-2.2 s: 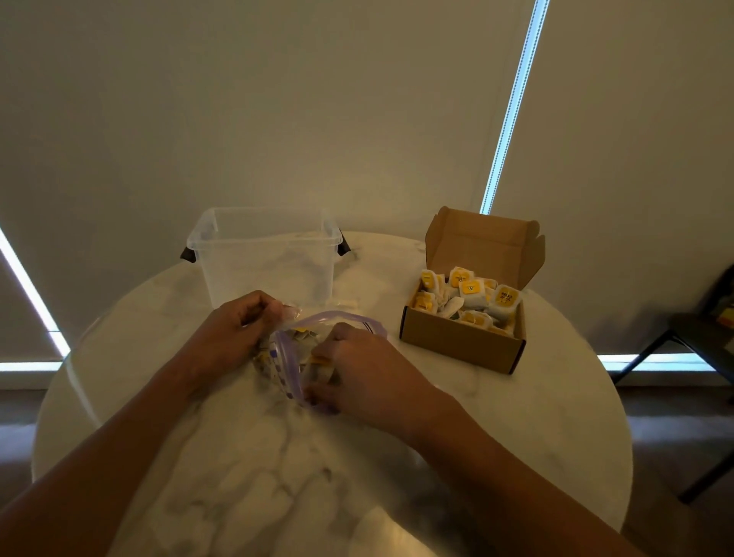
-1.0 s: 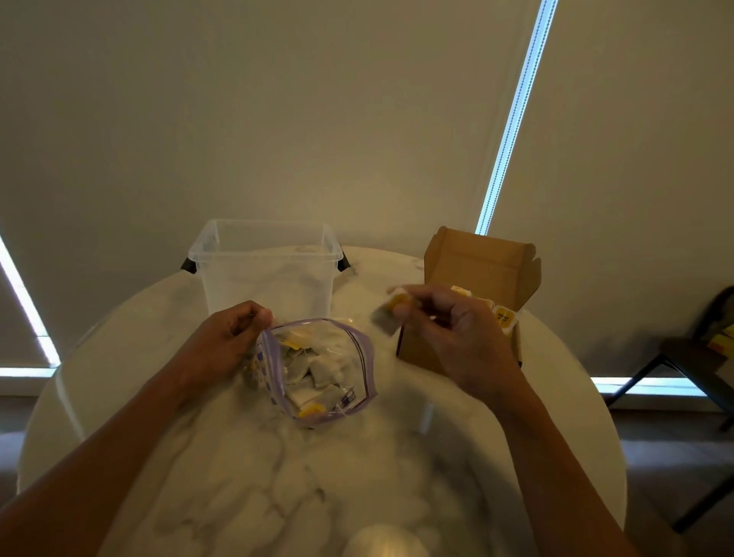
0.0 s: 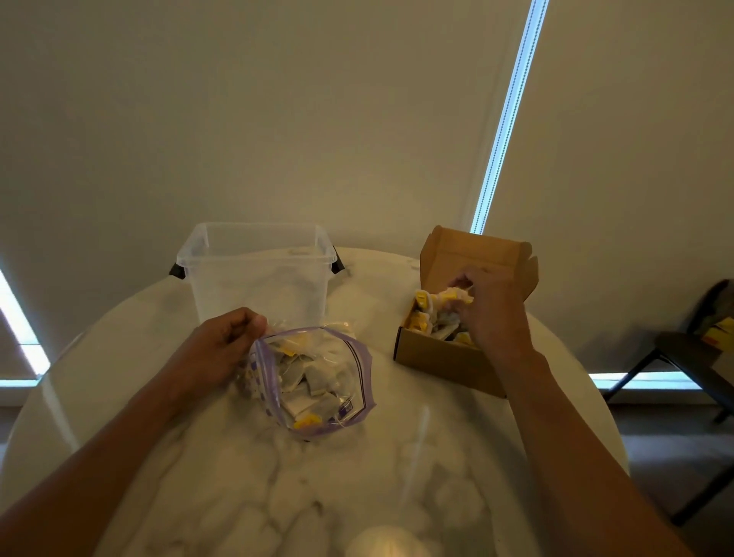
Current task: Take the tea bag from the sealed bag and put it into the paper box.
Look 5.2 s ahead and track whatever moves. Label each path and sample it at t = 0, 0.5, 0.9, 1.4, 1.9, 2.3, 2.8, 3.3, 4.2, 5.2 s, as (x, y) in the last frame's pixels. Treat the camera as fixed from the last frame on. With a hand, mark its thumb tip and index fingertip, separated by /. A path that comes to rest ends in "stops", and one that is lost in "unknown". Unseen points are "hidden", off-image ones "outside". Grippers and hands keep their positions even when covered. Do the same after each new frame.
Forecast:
white tea bag with yellow tag: hidden hidden hidden (331, 363) (349, 338) (414, 289) (449, 310) (445, 315) (445, 315) hidden
white tea bag with yellow tag: hidden hidden hidden hidden hidden hidden hidden hidden (334, 384) (406, 307)
left hand: (263, 322)/(270, 338) (266, 307)/(278, 332) (272, 319)/(282, 337) stops
right hand: (447, 303)/(450, 285) (314, 382)/(299, 370) (329, 397)/(315, 357) (353, 340)/(340, 335) (379, 329)/(366, 331) (413, 288)/(407, 268) (457, 307)/(461, 293) (334, 369)/(329, 359) (352, 353)/(337, 339) (411, 303)/(409, 299)

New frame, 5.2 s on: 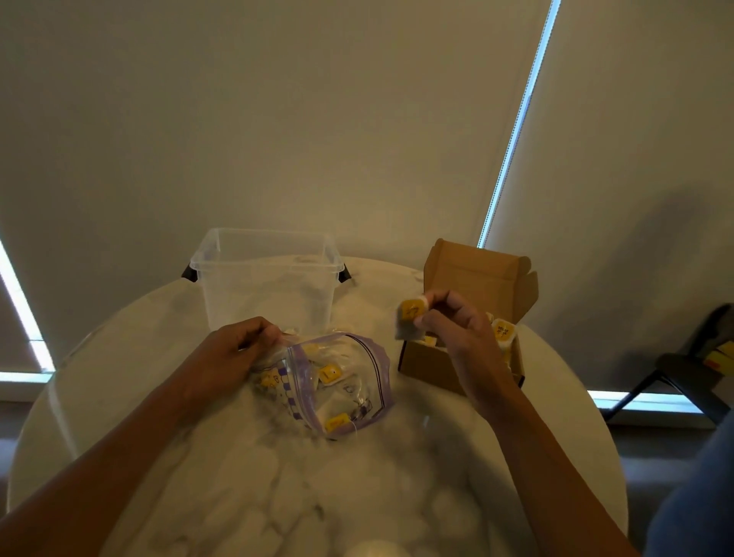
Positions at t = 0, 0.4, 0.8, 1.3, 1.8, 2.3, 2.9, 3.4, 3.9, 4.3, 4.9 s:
clear zip bag with purple seal: (326, 384) (326, 383) (326, 383) (320, 383) (315, 382) (328, 381) (329, 382) (327, 382) (327, 381) (316, 379) (305, 379)
white tea bag with yellow tag: (411, 318) (452, 322) (450, 331) (450, 331) (450, 331) (450, 331) (450, 331) hidden hidden hidden hidden
white tea bag with yellow tag: hidden hidden hidden hidden hidden (385, 344) (478, 301) (452, 328) (452, 331) stops
right hand: (416, 314)/(414, 310) (461, 318)/(463, 306) (451, 333)/(456, 317) (353, 377)/(347, 369) (342, 401)/(316, 380) (387, 345)/(386, 333) (475, 298)/(477, 296) (454, 330)/(453, 316) (375, 340)/(377, 331) (318, 408)/(299, 377) (332, 385)/(332, 376)

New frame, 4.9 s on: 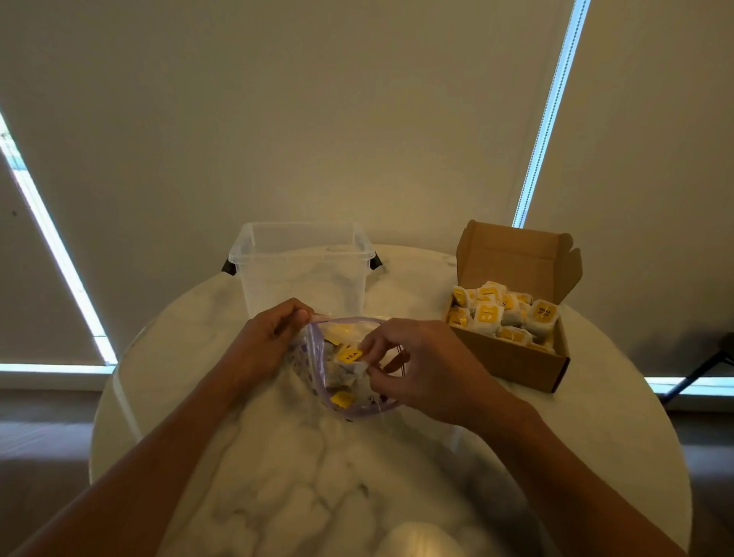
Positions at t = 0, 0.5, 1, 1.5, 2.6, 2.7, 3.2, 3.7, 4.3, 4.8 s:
clear zip bag with purple seal: (342, 365) (340, 365) (351, 368) (355, 370) (344, 365) (341, 370) (342, 370) (359, 373) (358, 374) (350, 374)
white tea bag with yellow tag: hidden hidden (381, 352) (488, 303) (485, 307) (485, 307) (485, 307) hidden hidden hidden
white tea bag with yellow tag: hidden hidden hidden hidden hidden hidden (349, 394) (454, 284) (516, 304) (515, 308)
left hand: (303, 310)/(313, 324) (304, 311)/(314, 327) (303, 309)/(309, 326) (303, 309)/(314, 327) (307, 320)/(318, 327) (308, 317)/(318, 329) (309, 320)/(321, 331) (307, 322)/(321, 331) (310, 328)/(321, 335) (304, 328)/(313, 335)
right hand: (368, 370)/(368, 362) (344, 390)/(343, 365) (389, 343)/(381, 332) (500, 295)/(506, 288) (346, 399)/(319, 383) (349, 381)/(325, 362) (358, 404)/(331, 368) (456, 299)/(479, 277) (525, 297)/(521, 286) (476, 296)/(477, 285)

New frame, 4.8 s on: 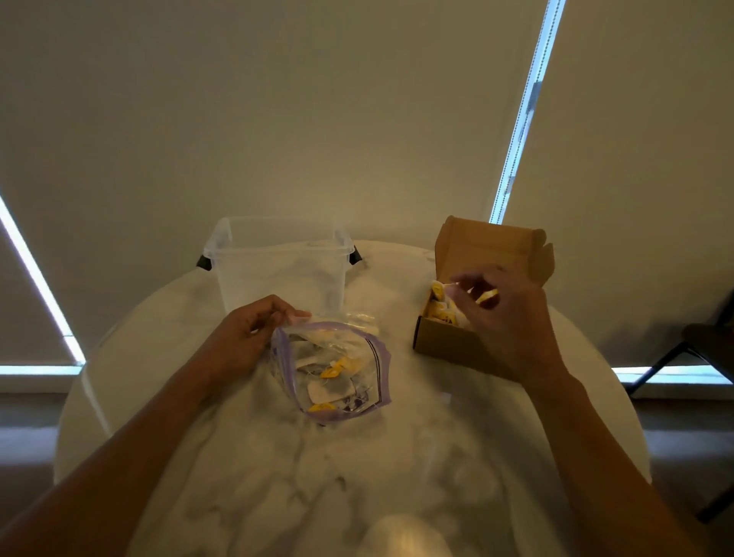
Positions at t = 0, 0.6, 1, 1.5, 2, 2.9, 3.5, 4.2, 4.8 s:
clear zip bag with purple seal: (330, 369) (316, 365) (319, 365) (333, 368) (328, 368) (333, 368) (326, 358) (321, 359) (327, 368)
white tea bag with yellow tag: hidden hidden hidden (372, 326) (503, 304) (518, 319) stops
white tea bag with yellow tag: hidden hidden hidden hidden hidden hidden hidden (351, 371) (502, 275)
left hand: (284, 324)/(292, 330) (289, 314)/(303, 318) (285, 309)/(297, 320) (285, 307)/(297, 321) (288, 318)/(301, 322) (284, 317)/(297, 323) (284, 318)/(298, 325) (283, 317)/(294, 327) (290, 316)/(294, 324)
right hand: (453, 290)/(454, 279) (330, 396)/(312, 383) (337, 369)/(329, 367) (394, 309)/(379, 304) (509, 310)/(509, 299) (489, 305)/(484, 296) (326, 403)/(304, 360) (328, 363)/(323, 355) (522, 272)/(519, 262)

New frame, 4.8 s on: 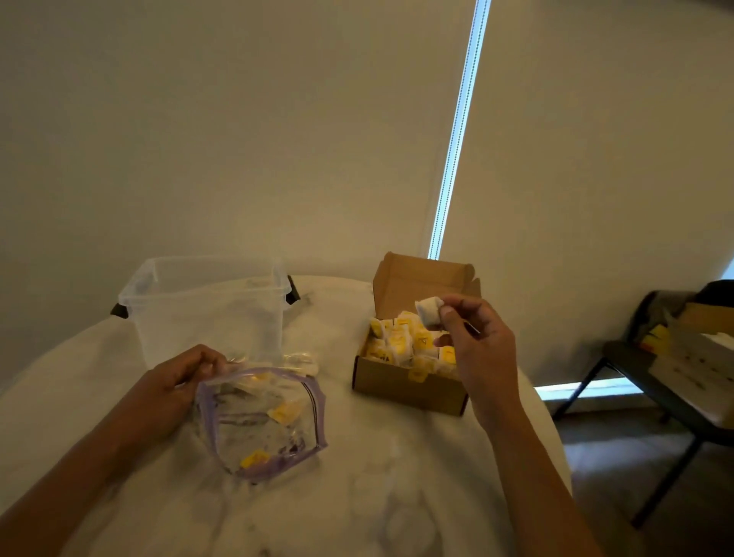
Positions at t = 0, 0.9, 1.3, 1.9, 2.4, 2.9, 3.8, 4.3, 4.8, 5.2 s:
white tea bag with yellow tag: (430, 312) (442, 352) (442, 354) (446, 353) (446, 353) (446, 353) (446, 353) (446, 353) (446, 353) hidden
white tea bag with yellow tag and loose string: (256, 458) (256, 458) (256, 458) hidden hidden (346, 359) (460, 412) (471, 404) (482, 374) (435, 359)
right hand: (447, 309)/(444, 300) (446, 338)/(444, 337) (448, 339)/(445, 334) (270, 457)/(252, 455) (280, 464)/(248, 436) (336, 355)/(333, 346) (430, 341)/(420, 333) (432, 405)/(474, 382) (483, 371)/(495, 354) (440, 357)/(434, 343)

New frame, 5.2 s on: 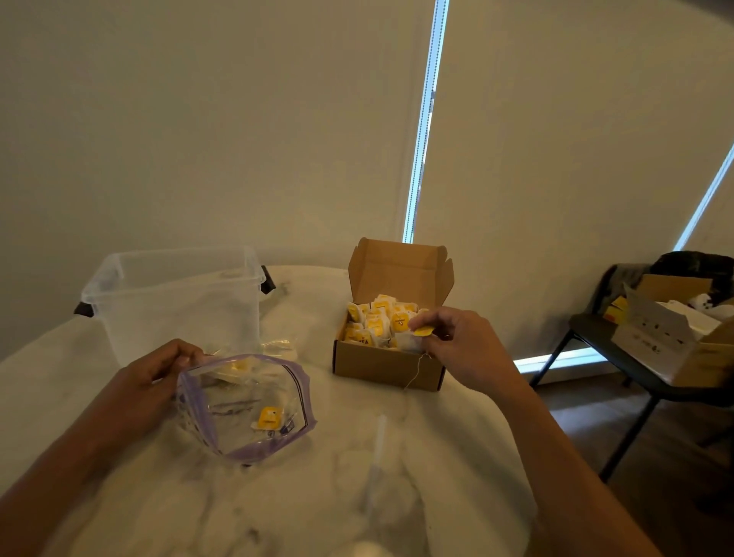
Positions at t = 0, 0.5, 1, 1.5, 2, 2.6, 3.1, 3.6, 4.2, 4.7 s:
right hand: (417, 336)/(410, 323) (420, 339)/(415, 317) (406, 360)/(422, 377) (419, 359)/(420, 340) (413, 332)/(413, 334) (348, 290)/(346, 300) (384, 311)/(390, 314) (408, 302)/(407, 298) (256, 432)/(237, 409) (248, 413)/(243, 407)

